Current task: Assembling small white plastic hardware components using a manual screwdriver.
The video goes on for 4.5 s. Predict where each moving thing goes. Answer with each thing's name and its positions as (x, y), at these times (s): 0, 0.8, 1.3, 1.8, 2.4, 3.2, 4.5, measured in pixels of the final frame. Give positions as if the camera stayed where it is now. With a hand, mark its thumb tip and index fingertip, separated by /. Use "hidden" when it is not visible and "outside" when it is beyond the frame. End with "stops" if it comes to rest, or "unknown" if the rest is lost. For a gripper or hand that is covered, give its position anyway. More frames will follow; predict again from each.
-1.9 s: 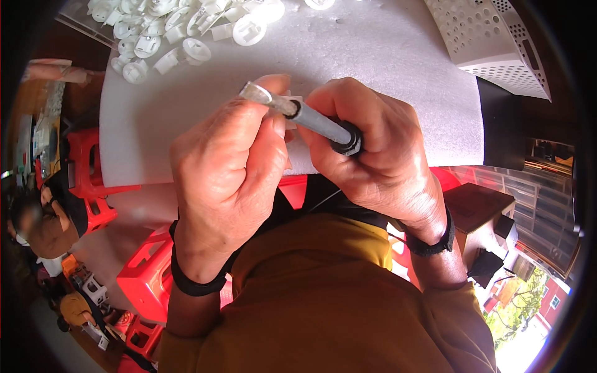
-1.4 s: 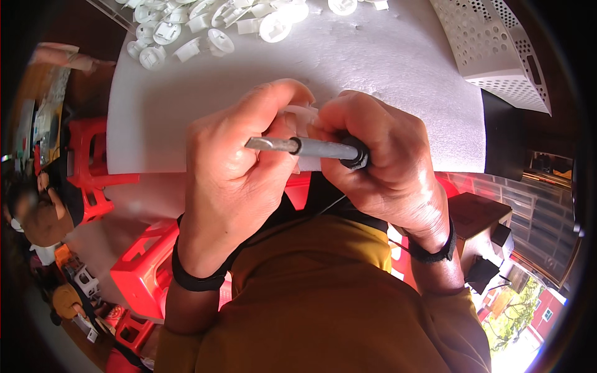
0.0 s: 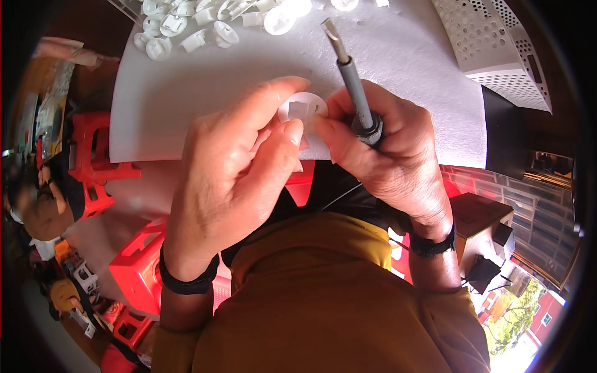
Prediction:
gray and black corded screwdriver-like tool: (366, 123) (368, 112) (366, 143) (365, 144) (349, 139) (372, 156) (383, 138)
round white plastic component: (303, 113) (283, 85) (279, 81) (280, 84) (279, 92) (271, 87) (327, 133)
left hand: (287, 118)/(298, 100) (259, 86)/(283, 58) (256, 78)/(276, 57) (258, 80)/(278, 60) (254, 87)/(275, 67) (249, 83)/(274, 64) (308, 147)/(330, 91)
right hand: (322, 133)/(330, 120) (355, 136)/(361, 115) (366, 165)/(367, 138) (369, 158)/(368, 131) (364, 158)/(354, 131) (371, 169)/(372, 146) (350, 151)/(364, 134)

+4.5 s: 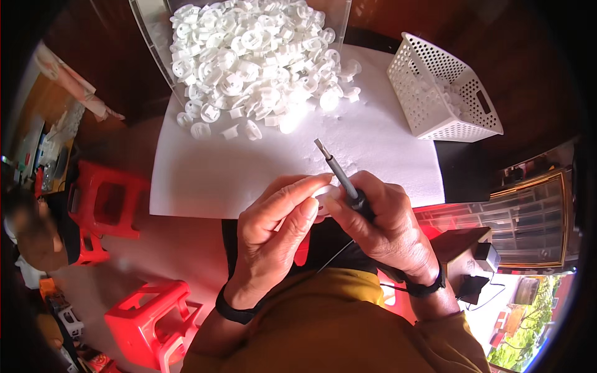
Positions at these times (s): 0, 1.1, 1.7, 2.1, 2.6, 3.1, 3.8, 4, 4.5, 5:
gray and black corded screwdriver-like tool: (354, 197) (300, 95) (344, 113) (344, 151) (357, 167) (364, 181) (358, 190) (356, 193) stops
round white plastic component: (324, 199) hidden hidden (311, 115) stops
round white plastic component: hidden hidden (323, 120) (313, 149) (317, 179) (318, 183) (315, 189) stops
left hand: (316, 206)/(324, 175) (300, 203)/(308, 193) (300, 181)/(303, 161) (302, 158)/(306, 141) (312, 181)/(318, 160) (307, 183)/(310, 169) (302, 195)/(305, 173) stops
right hand: (337, 207)/(344, 196) (289, 107)/(302, 107) (329, 122)/(337, 122) (326, 157)/(325, 149) (329, 169)/(327, 188) (329, 186)/(330, 185) (325, 199)/(327, 198) (324, 199)/(326, 199) (326, 197)/(326, 194) (324, 205)/(327, 198)

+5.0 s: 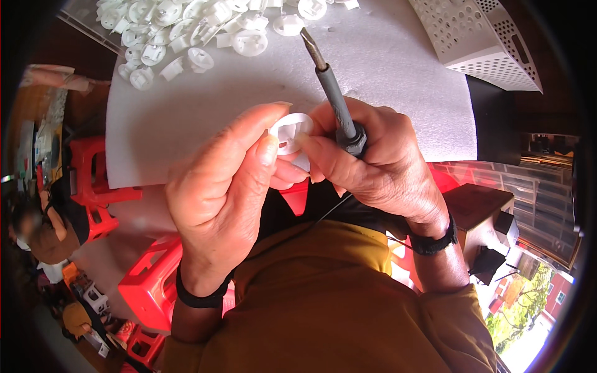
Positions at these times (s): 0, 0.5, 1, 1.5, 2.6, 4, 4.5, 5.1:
gray and black corded screwdriver-like tool: (351, 135) (343, 153) (346, 159) (345, 160) (337, 165) (353, 135) (326, 135) (361, 167)
round white plastic component: (291, 133) (291, 135) (290, 143) (286, 145) (274, 143) (287, 140) (278, 138) (258, 109)
left hand: (265, 141)/(277, 109) (269, 145)/(280, 110) (267, 148)/(282, 115) (274, 147)/(288, 119) (280, 141)/(291, 131) (260, 145)/(284, 112) (252, 138)/(277, 108) (232, 107)/(257, 87)
right hand: (305, 154)/(311, 143) (307, 149)/(314, 138) (309, 154)/(314, 144) (304, 154)/(316, 148) (306, 158)/(309, 153) (296, 153)/(306, 144) (286, 149)/(289, 141) (361, 177)/(360, 160)

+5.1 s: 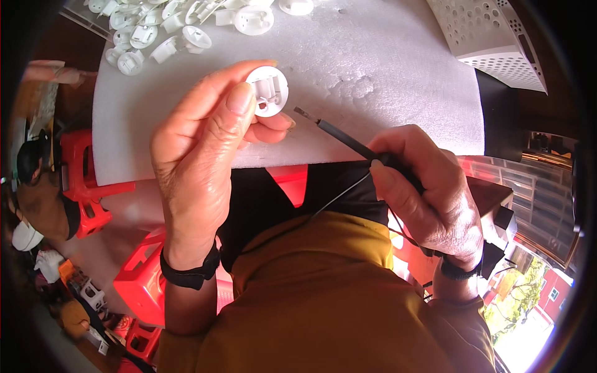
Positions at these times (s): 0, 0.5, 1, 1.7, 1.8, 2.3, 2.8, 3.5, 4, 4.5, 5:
gray and black corded screwdriver-like tool: (378, 159) (365, 150) (367, 151) (366, 154) (363, 156) (346, 148) (363, 146) (341, 160) (336, 158) (320, 151) (306, 139)
round white plastic component: (267, 91) (271, 94) (271, 94) (272, 98) (270, 100) (270, 98) (268, 95) (258, 91) (257, 90) stops
left hand: (237, 89)/(264, 68) (245, 91)/(265, 69) (243, 89)/(263, 72) (243, 88)/(266, 74) (244, 88)/(267, 75) (247, 90)/(266, 76) (247, 98)/(258, 67) (238, 104)/(247, 64) (248, 109)/(247, 67) (243, 104)/(246, 67) (241, 104)/(246, 72)
right hand: (378, 170)/(376, 152) (364, 164)/(361, 149) (366, 160)/(370, 141) (365, 161)/(367, 142) (364, 161)/(366, 144) (355, 164)/(352, 150) (359, 160)/(360, 142) (347, 175)/(343, 152) (342, 173)/(340, 152) (336, 172)/(334, 160) (326, 172)/(330, 164)

